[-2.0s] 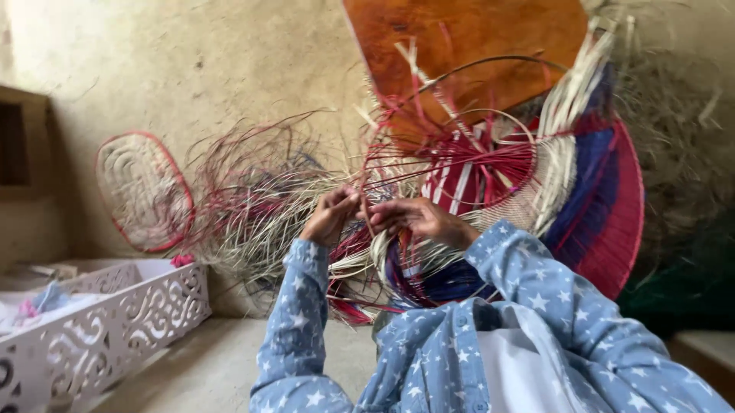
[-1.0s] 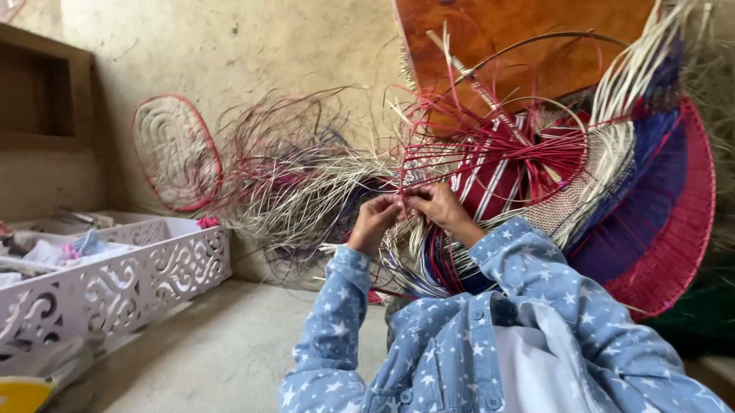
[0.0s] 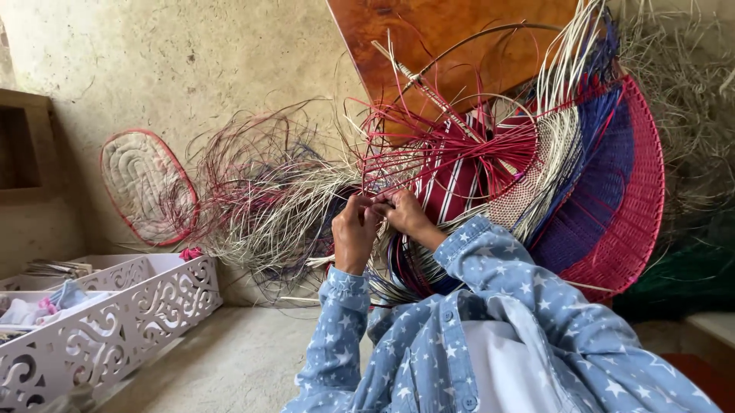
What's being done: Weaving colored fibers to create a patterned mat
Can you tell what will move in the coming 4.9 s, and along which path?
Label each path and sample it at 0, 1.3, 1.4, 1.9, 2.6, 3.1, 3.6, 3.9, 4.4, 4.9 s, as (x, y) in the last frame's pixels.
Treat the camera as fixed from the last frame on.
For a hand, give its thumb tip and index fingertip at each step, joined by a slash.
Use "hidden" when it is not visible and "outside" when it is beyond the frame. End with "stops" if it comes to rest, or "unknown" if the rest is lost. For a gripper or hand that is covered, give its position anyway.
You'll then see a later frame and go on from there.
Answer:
red, blue and cream woven mat with loose fiber ends: (514, 195) (498, 195) (494, 197) (509, 194) (519, 198) (520, 200) (499, 206) (513, 194) (518, 192) (506, 202)
left hand: (372, 210)/(372, 204) (373, 203)/(372, 199) (370, 199)/(372, 202) (368, 192)/(371, 197) (382, 200)/(384, 209) (373, 212)/(360, 202) (360, 205)/(365, 214) (372, 206)/(376, 208) (373, 205)/(377, 209) (373, 215)/(374, 202)
right hand: (374, 206)/(370, 204) (347, 223)/(342, 224) (345, 218)/(342, 212) (371, 210)/(370, 207) (379, 202)/(377, 205) (369, 207)/(373, 209) (318, 237)/(316, 249) (366, 205)/(366, 210) (375, 209)/(374, 205) (362, 218)/(365, 221)

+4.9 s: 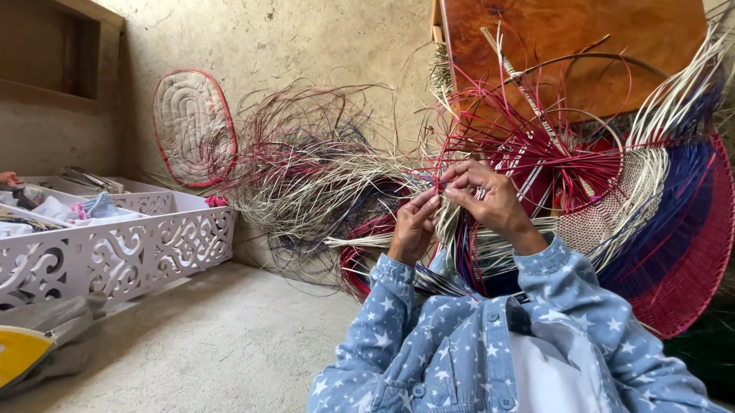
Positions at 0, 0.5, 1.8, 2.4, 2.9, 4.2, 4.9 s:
red, blue and cream woven mat with loose fiber ends: (591, 213) (590, 212) (589, 216) (585, 216) (582, 216) (574, 215) (573, 212)
left hand: (438, 199)/(440, 187) (437, 193)/(428, 178) (448, 202)/(451, 191) (452, 208)/(452, 196) (456, 206)/(453, 198) (436, 197)/(437, 196) (431, 190)/(434, 191)
right hand: (445, 193)/(447, 196) (444, 192)/(439, 192) (449, 188)/(450, 188) (453, 201)/(456, 201) (457, 202)/(462, 204) (449, 200)/(452, 201) (441, 191)/(447, 191)

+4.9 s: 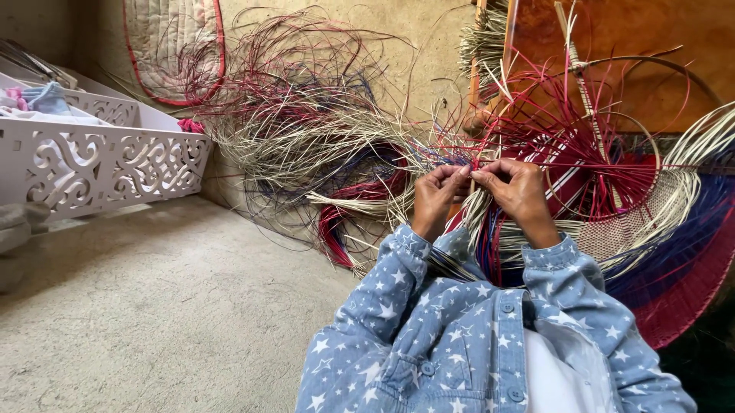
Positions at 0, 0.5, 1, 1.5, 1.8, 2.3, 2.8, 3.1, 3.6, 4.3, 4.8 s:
red, blue and cream woven mat with loose fiber ends: (611, 223) (615, 223) (620, 220) (620, 222) (615, 222) (624, 223) (640, 231) (587, 220) (606, 231) (626, 233) (595, 215)
left hand: (465, 167)/(466, 169) (468, 169)/(469, 173) (462, 157)/(462, 159) (471, 168)/(481, 176) (472, 170)/(470, 175) (466, 163)/(464, 167) (609, 147)/(614, 136) (640, 156)/(639, 153) (656, 176)/(644, 165) (656, 186)/(650, 177) (658, 176)/(638, 168)
right hand: (474, 171)/(479, 172) (468, 149)/(483, 159) (479, 156)/(489, 166) (479, 151)/(488, 163) (474, 156)/(484, 164) (484, 159)/(486, 159) outside (731, 149)/(721, 143) (702, 208)/outside outside (701, 256)/(714, 248)

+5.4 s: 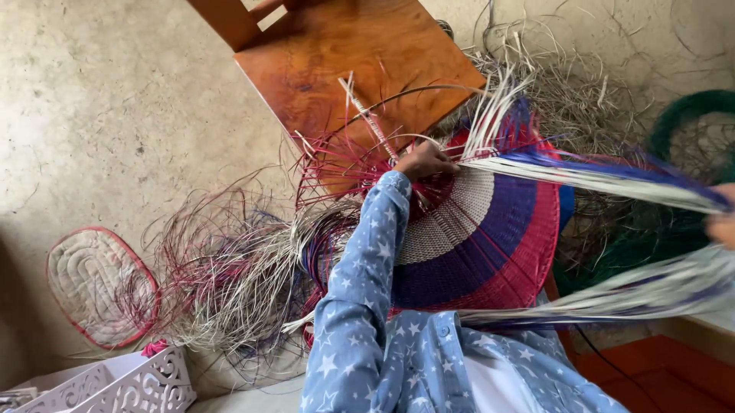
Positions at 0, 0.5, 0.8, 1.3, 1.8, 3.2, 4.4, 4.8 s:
red, blue and cream woven mat with loose fiber ends: (448, 224) (447, 225) (441, 227) (431, 227) stops
left hand: (456, 169)/(451, 171) (460, 176)/(454, 173) (453, 171)/(450, 172) (444, 165)/(440, 168) (444, 163)/(439, 166) (437, 171)/(435, 171) (440, 166)/(439, 161) (436, 162)/(438, 162)

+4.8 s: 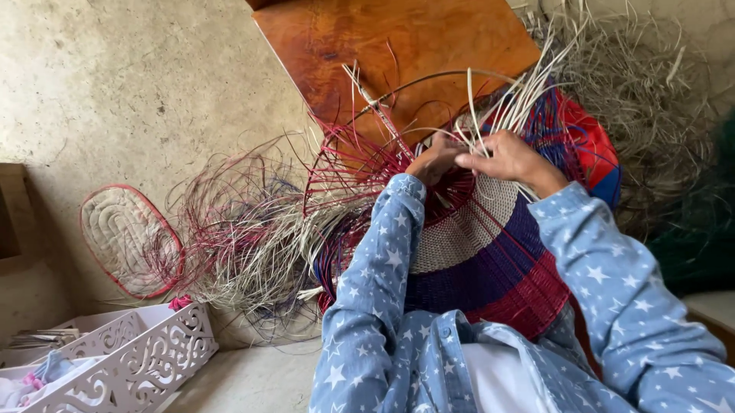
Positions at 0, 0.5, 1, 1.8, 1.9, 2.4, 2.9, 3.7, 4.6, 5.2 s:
left hand: (475, 153)/(477, 153) (483, 159)/(478, 158) (479, 152)/(476, 154) (472, 154)/(470, 158) (470, 155)/(469, 157) (485, 159)/(479, 158) (486, 154)/(480, 151) stops
right hand: (465, 155)/(474, 164) (488, 170)/(505, 176) (491, 153)/(490, 163) (474, 139)/(481, 153) (470, 157)/(479, 168) (488, 136)/(486, 149) (485, 134)/(485, 132) (482, 120)/(483, 134) (502, 159)/(508, 163) (495, 138)/(497, 137)

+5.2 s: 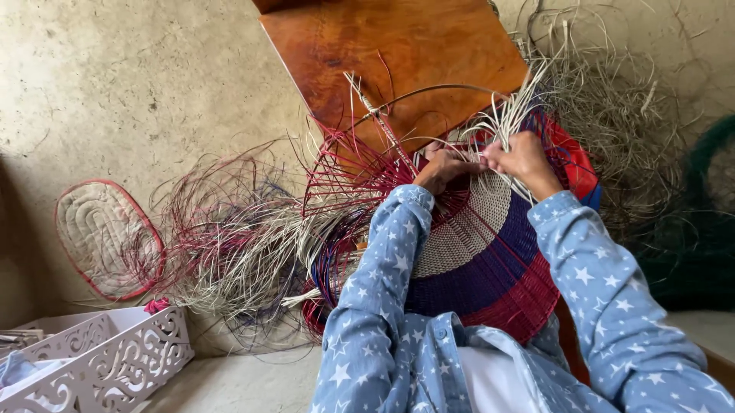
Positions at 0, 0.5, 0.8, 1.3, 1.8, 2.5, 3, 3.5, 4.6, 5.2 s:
right hand: (486, 150)/(488, 150) (482, 135)/(483, 135) (474, 166)/(481, 166) (491, 149)/(489, 135) (494, 163)/(488, 149) (496, 162)/(514, 171) (489, 171)/(505, 175) (503, 158)/(513, 168) (488, 144)/(497, 148) (489, 149)/(499, 151)

